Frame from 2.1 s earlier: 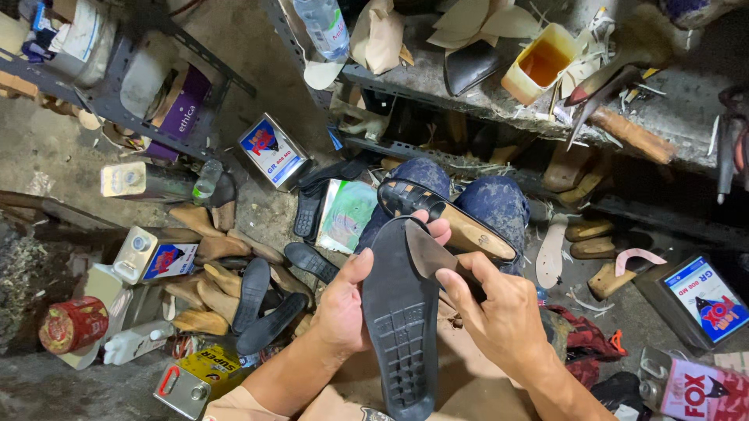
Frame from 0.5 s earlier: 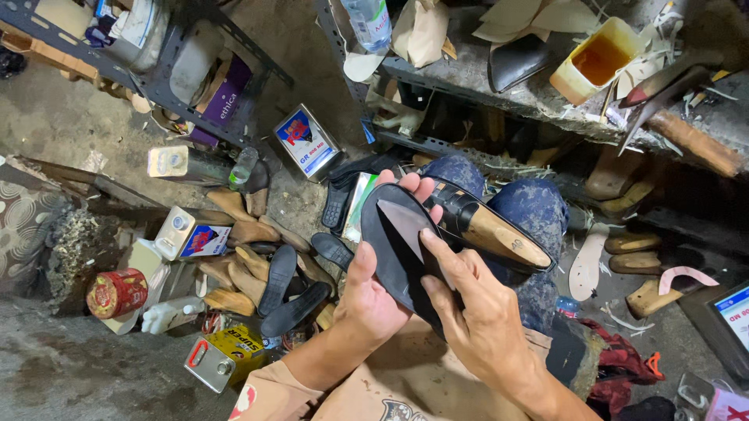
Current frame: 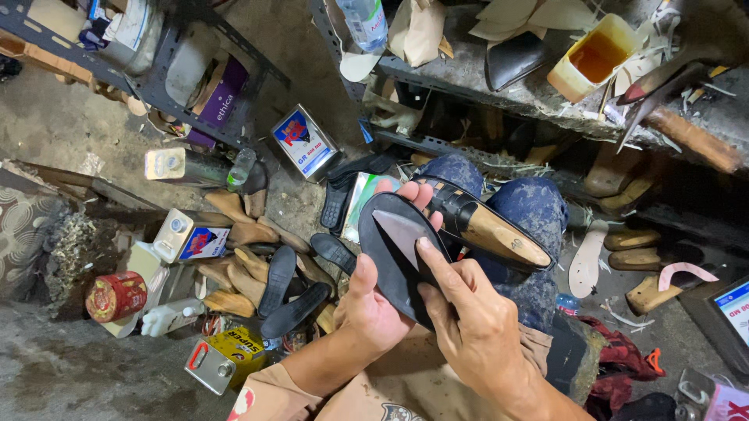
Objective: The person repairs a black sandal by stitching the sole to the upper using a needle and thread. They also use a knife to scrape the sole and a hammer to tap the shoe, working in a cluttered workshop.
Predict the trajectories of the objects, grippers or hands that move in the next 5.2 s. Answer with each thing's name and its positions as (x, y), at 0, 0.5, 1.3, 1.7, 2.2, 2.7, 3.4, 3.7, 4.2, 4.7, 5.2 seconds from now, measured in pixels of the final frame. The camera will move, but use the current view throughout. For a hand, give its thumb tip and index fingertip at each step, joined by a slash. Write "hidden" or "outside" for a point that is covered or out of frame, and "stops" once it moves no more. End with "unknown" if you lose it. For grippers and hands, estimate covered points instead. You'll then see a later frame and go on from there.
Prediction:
black rubber sole: (404, 267) (379, 272) (388, 258) (370, 245) (363, 251) (363, 252) (371, 257) (377, 265) (395, 274) (408, 287) (418, 297)
steel knife: (415, 248) (542, 242) (498, 243) (427, 292) (424, 291) (422, 299) (410, 298) (468, 282) (452, 242) (486, 256) (457, 246)
left hand: (364, 264)/(387, 191) (313, 279)/(340, 203) (334, 206)/(385, 169) (307, 226)/(338, 166) (298, 245)/(298, 180) (293, 249)/(293, 180) (305, 255)/(308, 193) (303, 252)/(307, 189) (337, 238)/(356, 181) (359, 238)/(393, 190) (370, 246)/(407, 200)
right hand: (428, 292)/(427, 250) (538, 291)/(538, 251) (501, 284)/(510, 244) (441, 331)/(440, 289) (442, 333)/(439, 292) (442, 339)/(438, 300) (429, 337)/(424, 295) (459, 315)/(457, 272) (435, 276)/(433, 279) (495, 289)/(480, 271) (472, 288)/(473, 251)

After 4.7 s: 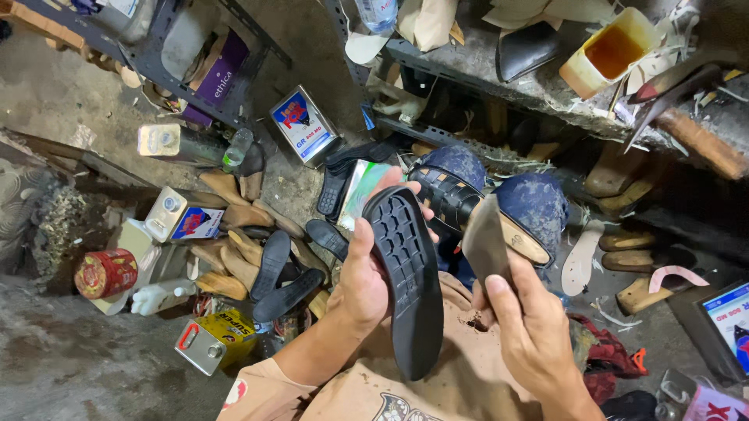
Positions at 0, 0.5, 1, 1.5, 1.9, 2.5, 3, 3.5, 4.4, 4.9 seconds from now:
black rubber sole: (408, 281) (419, 291) (425, 297) (423, 302) (418, 290) (433, 295) (400, 299) (404, 331) (395, 338) (389, 279)
steel knife: (489, 251) (458, 241) (457, 247) (471, 252) (533, 259) (419, 208) (560, 264) (510, 289) (495, 290) outside
left hand: (361, 228)/(397, 179) (372, 237)/(411, 190) (384, 241)/(424, 198) (391, 248)/(433, 207) (372, 224)/(418, 187) (407, 231)/(424, 189) (439, 205)/(485, 221) (456, 246)/(489, 257) (452, 252)/(466, 288) (401, 194)/(440, 196)
right hand: (496, 286)/(482, 266) (473, 283)/(477, 246) (483, 284)/(477, 248) (483, 279)/(482, 256) (510, 272)/(534, 251) (440, 235)/(443, 210) (563, 295)/(569, 273) (521, 301)/(549, 313) (511, 303)/(523, 301) outside

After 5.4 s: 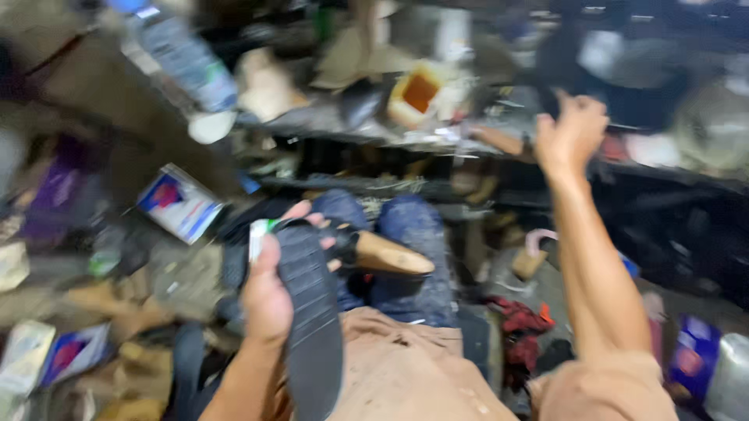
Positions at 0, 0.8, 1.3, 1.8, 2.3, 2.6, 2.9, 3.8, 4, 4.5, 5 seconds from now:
black rubber sole: (310, 318) (337, 322) (242, 324) (284, 257) (278, 259) (279, 264) (280, 268) (293, 285) (297, 289) (275, 300) (284, 294)
steel knife: (552, 108) (555, 137) stops
black sandal upper on wooden last: (365, 250) (365, 250) (365, 250) (383, 248) (335, 260) (320, 256) (323, 258) (375, 256) (375, 256) (387, 253) (330, 280)
left hand: (270, 244)/(304, 214) (301, 281)/(308, 231) (74, 338)/(113, 236) (261, 261)/(292, 220) (280, 277)/(263, 200) (307, 280)/(270, 205) (289, 284)/(278, 208) (281, 306)/(280, 237) (294, 314)/(288, 248) (209, 282)/(280, 234) (291, 318)/(274, 211)
right hand: (545, 123)/(558, 95) (328, 256)/(328, 255) (387, 277)/(392, 217) (407, 260)/(391, 244) (355, 304)/(368, 256) (350, 305)/(365, 257) (354, 307)/(369, 260) (291, 246)/(291, 240) (303, 245)/(307, 246) (396, 295)/(406, 234) (365, 337)/(385, 274)

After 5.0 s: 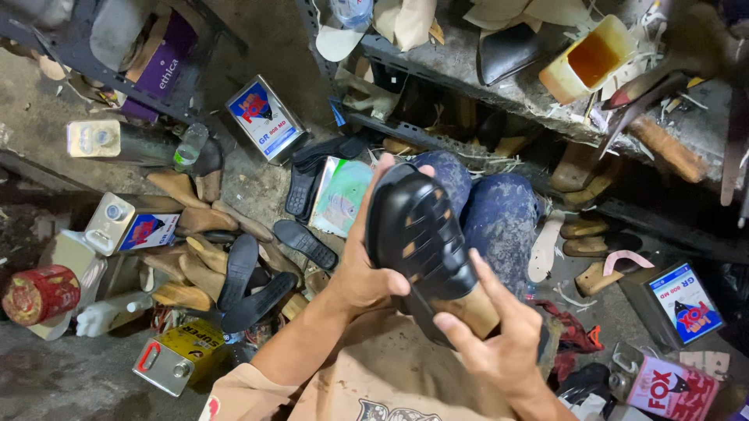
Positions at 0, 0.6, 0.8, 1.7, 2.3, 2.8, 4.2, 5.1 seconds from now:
black rubber sole: (392, 260) (400, 276) (400, 281) (402, 294) (409, 292) (421, 276) (448, 206) (447, 208)
black sandal upper on wooden last: (433, 255) (440, 265) (440, 268) (445, 280) (439, 271) (458, 260) (466, 222) (435, 186)
left hand: (406, 292)/(389, 165) (435, 311)/(405, 183) (435, 311)/(407, 189) (442, 318)/(410, 205) (426, 274)/(403, 176) (441, 287)/(439, 197) (462, 215)/(513, 212) (461, 218)/(514, 213)
right hand: (443, 319)/(483, 261) (447, 320)/(482, 266) (447, 325)/(483, 270) (452, 332)/(486, 282) (478, 369)/(469, 260) (476, 346)/(461, 250) (731, 138)/(724, 129) (739, 156)/outside

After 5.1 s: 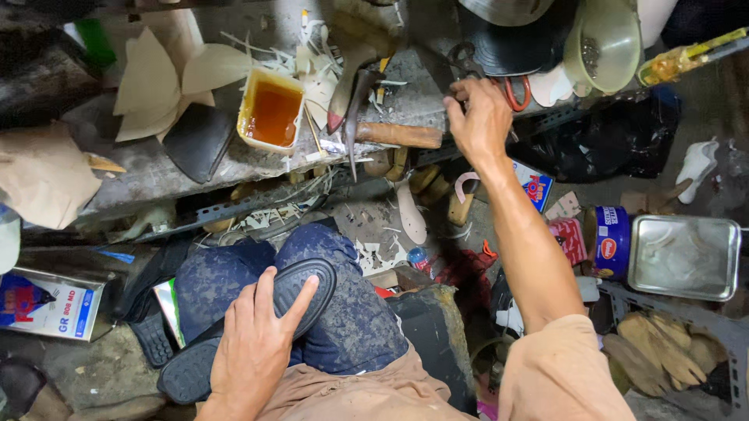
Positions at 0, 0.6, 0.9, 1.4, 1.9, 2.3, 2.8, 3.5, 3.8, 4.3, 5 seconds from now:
black rubber sole: (248, 331) (252, 329) (255, 321) (256, 319) (269, 332) (277, 303) (287, 298) (288, 298) (293, 289) (290, 293) (285, 296)
steel knife: (438, 70) (438, 70) (438, 70) (438, 70) (438, 70) (438, 70) (466, 80) (457, 74) (452, 71) hidden hidden
wooden-handled hammer: (386, 133) (386, 133) (382, 135) (407, 285) (366, 349) stops
left hand: (275, 321)/(314, 284) (274, 316)/(314, 283) (276, 312)/(317, 282) (278, 309)/(320, 275) (289, 323)/(334, 284) (298, 306)/(325, 279) (295, 296)/(330, 280) (300, 294)/(335, 276) (306, 284)/(340, 267) (305, 290)/(339, 268) (311, 294)/(339, 269)
right hand: (451, 104)/(456, 95) (479, 79)/(472, 71) (401, 160)/(408, 116) (424, 314)/(425, 289) (424, 306)/(418, 291) (464, 120)/(475, 107) (488, 96)/(484, 96) (424, 97)/(400, 67) (458, 92)/(451, 88) (440, 72)/(429, 62) (404, 14)/outside

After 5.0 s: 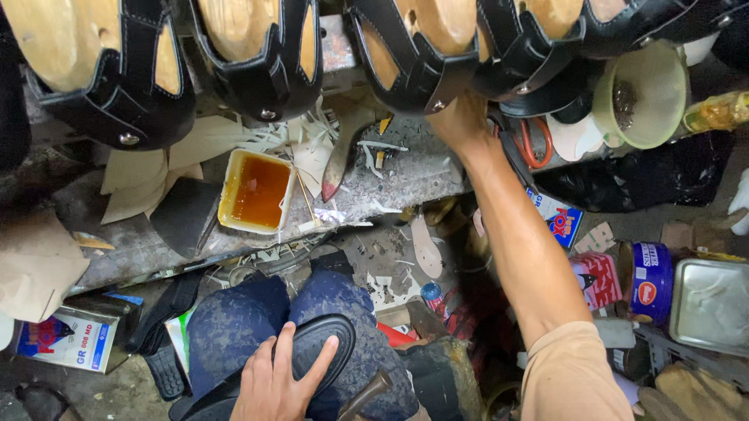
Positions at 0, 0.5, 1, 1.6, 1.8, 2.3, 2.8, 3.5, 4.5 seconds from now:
black rubber sole: (275, 374) (270, 381) (269, 386) (268, 386) (274, 379) (279, 369) (281, 372) (264, 395) (257, 401)
left hand: (303, 370)/(334, 342) (302, 373)/(333, 345) (299, 375)/(335, 346) (301, 374)/(337, 345) (297, 373)/(335, 346) (300, 367)/(330, 345) (295, 366)/(334, 341) (286, 381)/(311, 347) (291, 383)/(308, 350)
right hand: (405, 75)/(419, 26) (405, 73)/(414, 27) (447, 137)/(439, 129) (431, 180)/(444, 157) (441, 201)/(449, 182) (492, 180)/(506, 164) (475, 162)/(483, 159) (356, 351)/(355, 341) (324, 363)/(329, 361)

